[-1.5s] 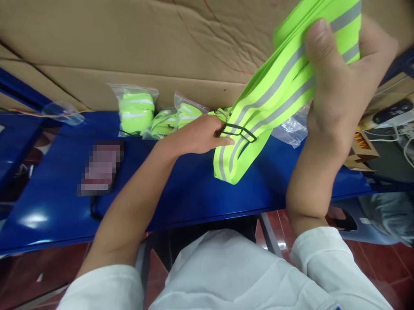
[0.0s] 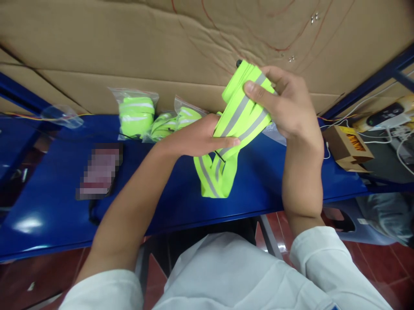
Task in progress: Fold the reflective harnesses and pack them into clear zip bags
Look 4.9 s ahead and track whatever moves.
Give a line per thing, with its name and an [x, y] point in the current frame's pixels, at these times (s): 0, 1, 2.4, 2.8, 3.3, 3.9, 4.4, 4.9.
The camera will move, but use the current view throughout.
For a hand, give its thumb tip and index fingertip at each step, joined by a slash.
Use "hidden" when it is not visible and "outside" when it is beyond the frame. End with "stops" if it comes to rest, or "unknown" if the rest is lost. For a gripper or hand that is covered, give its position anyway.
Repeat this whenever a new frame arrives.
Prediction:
neon yellow reflective harness: [236, 125] [219, 144] [261, 99] [287, 84] [298, 82] [300, 82] [289, 85] [269, 93]
left hand: [244, 143]/[237, 140] [237, 148]/[233, 134] [249, 152]/[249, 129] [245, 142]/[247, 130] [234, 150]/[236, 144] [247, 143]/[246, 132] [234, 145]/[233, 138] [226, 145]/[223, 134]
right hand: [244, 86]/[245, 85] [211, 128]/[208, 104] [257, 76]/[269, 28] [303, 46]/[319, 24] [326, 33]/[330, 26] [332, 31]/[338, 19] [307, 53]/[310, 51] [269, 70]/[275, 57]

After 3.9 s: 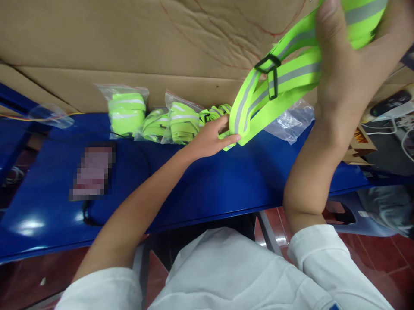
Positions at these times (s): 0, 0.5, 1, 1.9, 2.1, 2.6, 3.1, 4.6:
neon yellow reflective harness: [294, 69] [283, 73] [260, 82] [231, 123] [231, 121] [222, 129] [219, 129] [226, 121]
left hand: [241, 139]/[240, 127] [228, 141]/[227, 134] [218, 142]/[216, 130] [246, 141]/[243, 127] [248, 137]/[248, 127] [228, 150]/[234, 135] [227, 141]/[228, 127] [233, 142]/[235, 133]
right hand: [328, 2]/outside [301, 33]/[304, 31] [257, 55]/[264, 40] [215, 101]/[205, 60] [214, 100]/[202, 58] [214, 103]/[220, 105] [218, 86]/[223, 94] [226, 76]/[226, 93]

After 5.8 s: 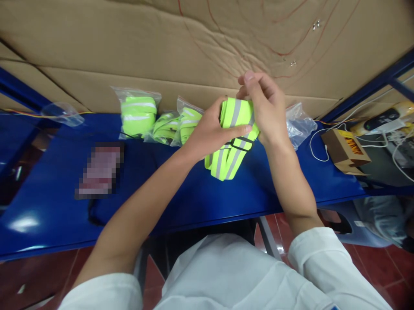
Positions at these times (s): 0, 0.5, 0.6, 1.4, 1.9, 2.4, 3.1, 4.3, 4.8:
neon yellow reflective harness: [233, 138] [223, 104] [223, 105] [220, 102] [212, 97] [205, 82] [232, 104] [237, 102] [219, 87]
left hand: [252, 129]/[242, 111] [232, 90]/[213, 70] [231, 89]/[215, 70] [225, 82]/[214, 67] [219, 79]/[190, 68] [205, 61]/[182, 43] [240, 93]/[231, 85] [238, 98]/[230, 89] [216, 78]/[222, 75]
right hand: [247, 72]/[243, 89] [234, 90]/[244, 87] [232, 90]/[244, 89] [233, 88]/[241, 99] [222, 88]/[232, 114] [199, 136]/[201, 113] [225, 124]/[237, 119] [233, 102]/[239, 106] [237, 103]/[245, 85]

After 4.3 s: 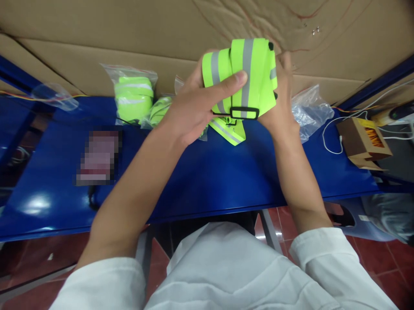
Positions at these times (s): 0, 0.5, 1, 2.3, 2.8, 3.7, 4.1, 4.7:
neon yellow reflective harness: [243, 79] [221, 57] [238, 65] [239, 97] [216, 105] [210, 89] [210, 86] [225, 132]
left hand: [244, 71]/[235, 59] [217, 44]/[225, 39] [242, 63]/[232, 40] [246, 111]/[236, 59] [219, 106]/[226, 83] [226, 79]/[218, 71] [233, 78]/[216, 65] [231, 135]/[221, 110]
right hand: [239, 80]/[245, 85] [243, 80]/[254, 57] [273, 32]/[238, 79] [274, 39]/[219, 73] [206, 126]/[200, 69] [202, 113]/[211, 42] [200, 116]/[203, 57] [271, 115]/[281, 118]

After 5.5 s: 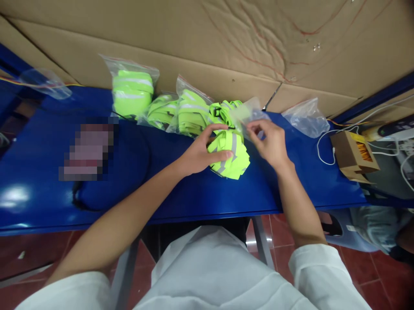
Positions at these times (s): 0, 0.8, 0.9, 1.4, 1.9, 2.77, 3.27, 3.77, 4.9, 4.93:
neon yellow reflective harness: [230, 154] [224, 155] [226, 158] [221, 149] [218, 134] [223, 138] [224, 137] [226, 140] [236, 133] [236, 132]
clear zip bag: [250, 116] [227, 108] [224, 116] [215, 117] [215, 95] [226, 88] [218, 87] [202, 94] [197, 126] [197, 127]
left hand: [234, 156]/[227, 131] [230, 156]/[224, 121] [231, 160]/[224, 119] [228, 145]/[224, 136] [222, 135]/[212, 119] [225, 139]/[210, 126] [224, 134]/[213, 123] unknown
right hand: [250, 129]/[248, 128] [239, 140]/[235, 139] [240, 139]/[235, 139] [234, 147]/[230, 147] [242, 135]/[241, 131] [238, 129]/[234, 125] [233, 135]/[227, 127] [225, 145]/[227, 130] [243, 123]/[245, 124] [242, 124]/[245, 125]

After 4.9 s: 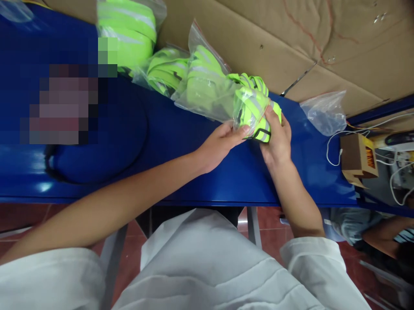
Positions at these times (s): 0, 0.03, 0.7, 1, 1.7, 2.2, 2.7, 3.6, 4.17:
neon yellow reflective harness: [257, 115] [257, 114] [255, 117] [251, 115] [247, 105] [246, 108] [247, 110] [243, 107] [238, 93]
clear zip bag: [217, 96] [216, 97] [219, 109] [216, 99] [215, 84] [212, 86] [222, 85] [213, 84] [222, 75]
left hand: [254, 126]/[257, 121] [253, 127]/[257, 121] [248, 128]/[255, 123] [239, 117]/[246, 120] [245, 111]/[250, 110] [245, 113]/[250, 112] [244, 114]/[248, 119] [241, 107]/[251, 106] [242, 103]/[252, 112]
right hand: [269, 104]/[267, 106] [268, 104]/[267, 107] [271, 108]/[272, 104] [242, 132]/[260, 102] [233, 134]/[260, 96] [241, 126]/[260, 98] [246, 122]/[263, 103] [239, 126]/[268, 94] [246, 134]/[259, 91]

